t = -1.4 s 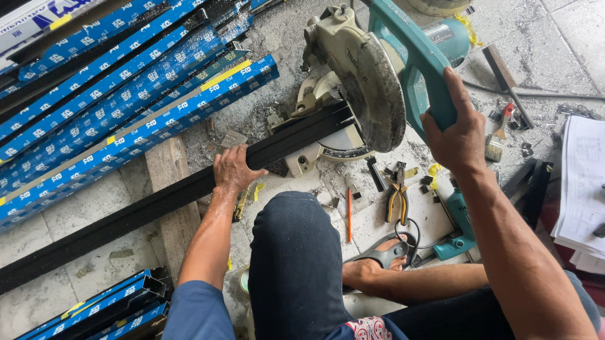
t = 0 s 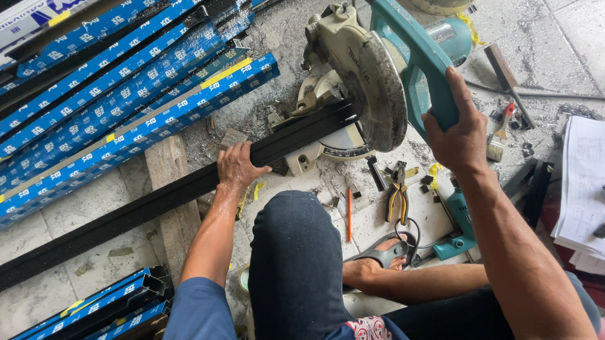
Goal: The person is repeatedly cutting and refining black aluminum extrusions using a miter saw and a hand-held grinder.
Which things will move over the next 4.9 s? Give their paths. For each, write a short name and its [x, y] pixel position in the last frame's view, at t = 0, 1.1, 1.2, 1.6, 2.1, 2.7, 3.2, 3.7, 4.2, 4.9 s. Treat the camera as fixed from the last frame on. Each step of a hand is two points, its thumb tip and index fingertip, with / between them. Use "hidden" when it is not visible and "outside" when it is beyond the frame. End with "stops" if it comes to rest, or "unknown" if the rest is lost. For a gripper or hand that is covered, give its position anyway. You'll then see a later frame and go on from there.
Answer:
long black aluminum extrusion: [180, 192] [185, 189] [185, 188] [187, 188] [189, 187] [174, 197] [165, 211] [169, 207] [176, 200] [181, 198]
teal and beige miter saw: [393, 79] [394, 79] [393, 78] [394, 79] [394, 80] [395, 76] [389, 70] [389, 61] [389, 52] [389, 52]
small aluminum profile offcut: [329, 198] [329, 198] [329, 198] [329, 198] [329, 198] [329, 198] [329, 198] [329, 198] [313, 197] [322, 149]
left hand: [269, 173]/[251, 148] [277, 169]/[258, 146] [278, 169]/[259, 145] [282, 166]/[262, 143] [284, 166]/[264, 142] [267, 179]/[244, 150] [247, 197]/[229, 171] [252, 197]/[233, 166] [315, 206]/[311, 195] [323, 172]/[308, 129]
right hand: [431, 123]/[453, 74] [432, 123]/[453, 74] [431, 122]/[453, 74] [431, 124]/[452, 75] [430, 124]/[453, 75] [434, 114]/[456, 65] [433, 87]/[463, 25] unknown

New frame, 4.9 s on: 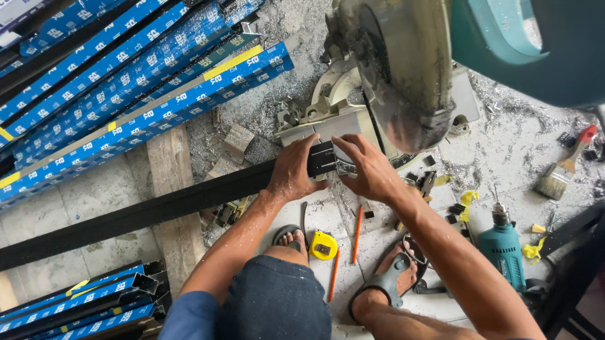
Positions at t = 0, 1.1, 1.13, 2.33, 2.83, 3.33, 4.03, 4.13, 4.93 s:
long black aluminum extrusion: [170, 206] [178, 203] [179, 203] [168, 208] [166, 212] [154, 220] [177, 190] stops
teal and beige miter saw: [425, 59] [425, 59] [425, 59] [425, 59] [425, 59] [421, 60] [418, 53] [418, 65] [420, 97]
small aluminum profile offcut: [333, 162] [327, 157] [329, 157] [323, 161] [323, 226] [301, 261] stops
left hand: [330, 189]/[318, 138] [332, 178]/[323, 144] [333, 178]/[323, 144] [332, 179]/[323, 147] [338, 238]/[347, 210] [254, 210]/[231, 174] [297, 172]/[271, 139] [298, 171]/[272, 137] [304, 169]/[273, 130]
right hand: [347, 183]/[334, 144] [343, 205]/[357, 163] [343, 205]/[357, 163] [354, 207]/[367, 168] [499, 247]/[551, 229] [510, 3]/[521, 12] [486, 51]/outside [483, 84]/outside [466, 167]/[538, 102]

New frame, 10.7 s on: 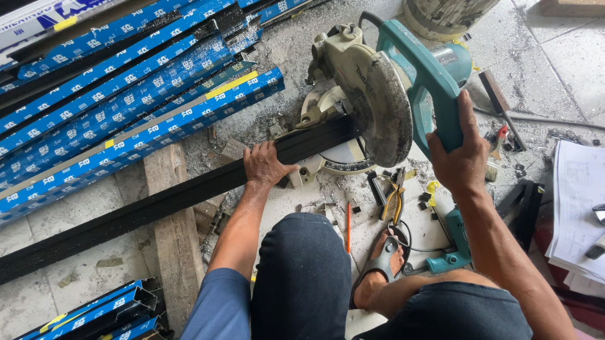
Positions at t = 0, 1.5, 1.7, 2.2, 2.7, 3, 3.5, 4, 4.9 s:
long black aluminum extrusion: [183, 195] [185, 206] [185, 206] [211, 195] [204, 197] [203, 198] [201, 200] [200, 200] [188, 208]
teal and beige miter saw: [398, 97] [396, 74] stops
small aluminum profile offcut: [331, 211] [331, 211] [328, 205] [356, 141] [348, 144] [347, 145] [346, 147] [343, 149] [334, 156]
left hand: [300, 169]/[275, 152] [326, 241]/[320, 207] [330, 235]/[329, 204] [339, 176]/[334, 147] [336, 175]/[327, 140] [333, 178]/[328, 144] [336, 175]/[328, 146] [339, 174]/[329, 145] [334, 176]/[328, 149]
right hand: [431, 141]/[466, 96] [451, 104]/[480, 73] [415, 192]/[423, 177] [375, 256]/[381, 236] [376, 251]/[382, 234] [366, 230]/[368, 215] [357, 189]/[367, 156] [349, 189]/[358, 154] [377, 252]/[374, 237]

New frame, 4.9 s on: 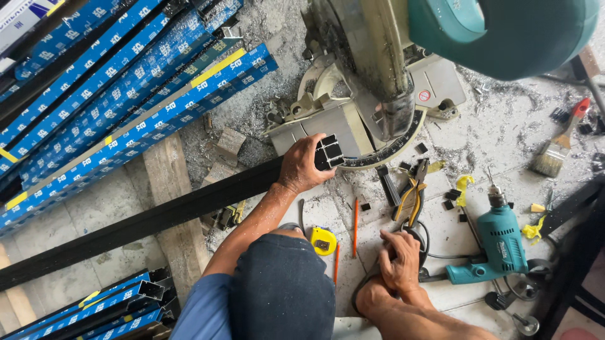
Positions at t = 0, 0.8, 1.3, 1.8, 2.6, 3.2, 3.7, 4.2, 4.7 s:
long black aluminum extrusion: [173, 212] [164, 214] [160, 213] [176, 192] stops
teal and beige miter saw: [392, 52] [392, 52] [391, 28] [383, 32] [379, 72] [385, 78] stops
small aluminum profile offcut: [329, 152] [327, 207] [320, 211] stops
left hand: [335, 171]/[325, 142] [335, 239]/[334, 200] [269, 196]/[250, 165] [294, 166]/[261, 130] [295, 164]/[265, 135] stops

